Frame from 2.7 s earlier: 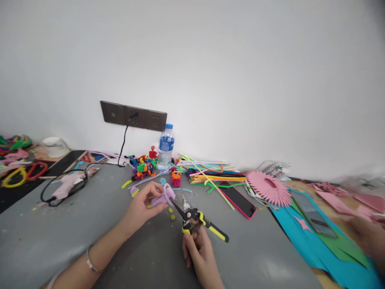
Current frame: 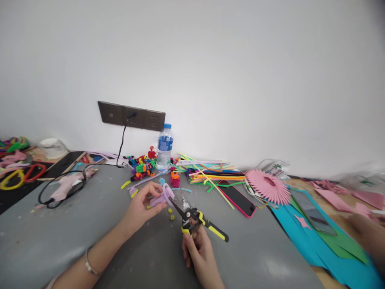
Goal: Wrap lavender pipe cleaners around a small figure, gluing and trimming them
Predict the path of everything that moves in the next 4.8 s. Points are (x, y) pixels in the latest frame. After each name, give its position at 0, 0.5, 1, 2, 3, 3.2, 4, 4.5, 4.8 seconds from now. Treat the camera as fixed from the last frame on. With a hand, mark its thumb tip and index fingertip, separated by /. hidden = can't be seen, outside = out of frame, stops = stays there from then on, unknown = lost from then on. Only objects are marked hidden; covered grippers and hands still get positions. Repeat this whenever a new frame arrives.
lavender pipe cleaner figure: (165, 194) (165, 194) (164, 193) (163, 191) (166, 195) (168, 192) (172, 201) (173, 202) (174, 205)
black and yellow cutters: (192, 219) (192, 219) (192, 219) (221, 217) (226, 220) (226, 218) stops
left hand: (165, 203)/(156, 200) (165, 203)/(156, 199) (164, 200)/(156, 198) (160, 188)/(156, 191) (162, 191)/(157, 192) (165, 196)/(157, 192) (167, 199)/(161, 197) (167, 199)/(163, 198) (168, 201)/(169, 200)
right hand: (187, 231)/(182, 222) (187, 231)/(182, 221) (186, 230)/(182, 222) (214, 221)/(209, 232) (226, 232)/(228, 232) (228, 234)/(231, 231) (187, 195)/(176, 201) (180, 200)/(178, 200) (183, 198)/(183, 200)

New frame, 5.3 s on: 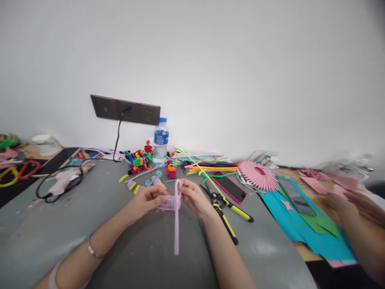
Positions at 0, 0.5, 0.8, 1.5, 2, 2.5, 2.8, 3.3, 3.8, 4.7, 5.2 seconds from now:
lavender pipe cleaner figure: (171, 202) (171, 205) (168, 199) (166, 191) (163, 187) (160, 182) (162, 185) (162, 201) (158, 191) (167, 213) (166, 205)
left hand: (168, 198)/(169, 200) (169, 206)/(169, 204) (168, 202)/(168, 198) (162, 195)/(165, 190) (161, 191)/(159, 186) (158, 184)/(153, 184) (158, 185)/(154, 186) (156, 190)/(158, 194) (155, 185)/(157, 191) (163, 203)/(161, 209) (166, 202)/(162, 206)
right hand: (178, 189)/(179, 190) (172, 190)/(172, 190) (177, 188)/(175, 191) (179, 190)/(175, 193) (171, 204)/(161, 206) (167, 197)/(162, 203) (170, 197)/(165, 205) (180, 203)/(175, 207) (193, 195)/(191, 198) (179, 183)/(174, 186) (182, 186)/(178, 187)

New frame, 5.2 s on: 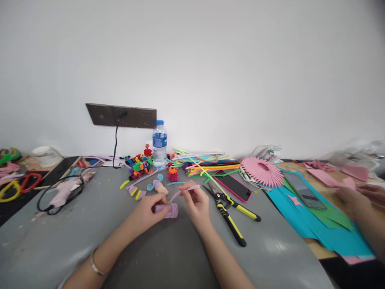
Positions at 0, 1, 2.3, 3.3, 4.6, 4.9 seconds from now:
lavender pipe cleaner figure: (168, 210) (157, 188) (164, 203) (162, 199) (167, 196) (166, 195)
left hand: (168, 207)/(165, 211) (153, 184)/(150, 190) (166, 202)/(168, 201) (163, 195)/(163, 195) (167, 201)/(169, 192) (167, 200)/(168, 192)
right hand: (183, 190)/(179, 191) (167, 200)/(165, 200) (171, 197)/(170, 201) (165, 205)/(165, 200) (168, 203)/(170, 194) (168, 202)/(170, 193)

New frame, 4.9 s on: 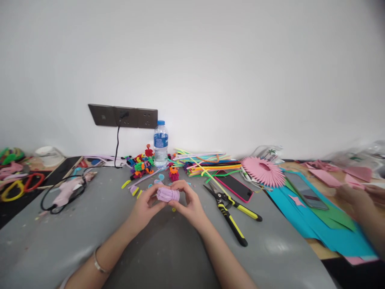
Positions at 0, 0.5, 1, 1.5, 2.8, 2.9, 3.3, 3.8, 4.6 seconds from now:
lavender pipe cleaner figure: (168, 194) (167, 193) (166, 194) (166, 192) (165, 191) (165, 191) (165, 191) (163, 190) (162, 188)
left hand: (168, 200)/(169, 192) (170, 202)/(168, 192) (171, 201)/(169, 192) (169, 200)/(165, 189) (166, 198)/(163, 186) (167, 198)/(164, 186) (167, 198)/(165, 186) (165, 195)/(162, 186) (165, 194)/(162, 183)
right hand: (170, 202)/(172, 193) (172, 201)/(172, 193) (172, 200)/(172, 193) (172, 198)/(174, 194) (176, 192)/(174, 195) (176, 192)/(175, 194) (176, 192)/(176, 195) (181, 190)/(179, 194) (184, 185)/(182, 186)

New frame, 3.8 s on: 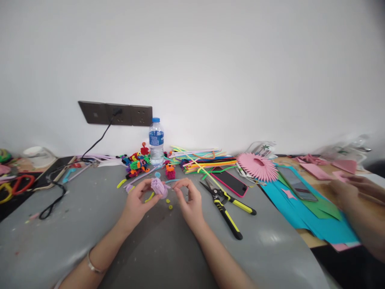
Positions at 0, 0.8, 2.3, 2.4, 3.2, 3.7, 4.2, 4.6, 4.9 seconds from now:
left hand: (161, 194)/(158, 184) (160, 192)/(158, 182) (161, 194)/(158, 184) (161, 194)/(158, 184) (164, 197)/(163, 187) (163, 194)/(166, 190) stops
right hand: (177, 188)/(175, 191) (180, 183)/(178, 183) (177, 185)/(177, 187) (177, 185)/(177, 186) (171, 189)/(171, 193) (171, 188)/(170, 191) (170, 188)/(170, 191) (170, 188)/(169, 192) (172, 187)/(168, 188)

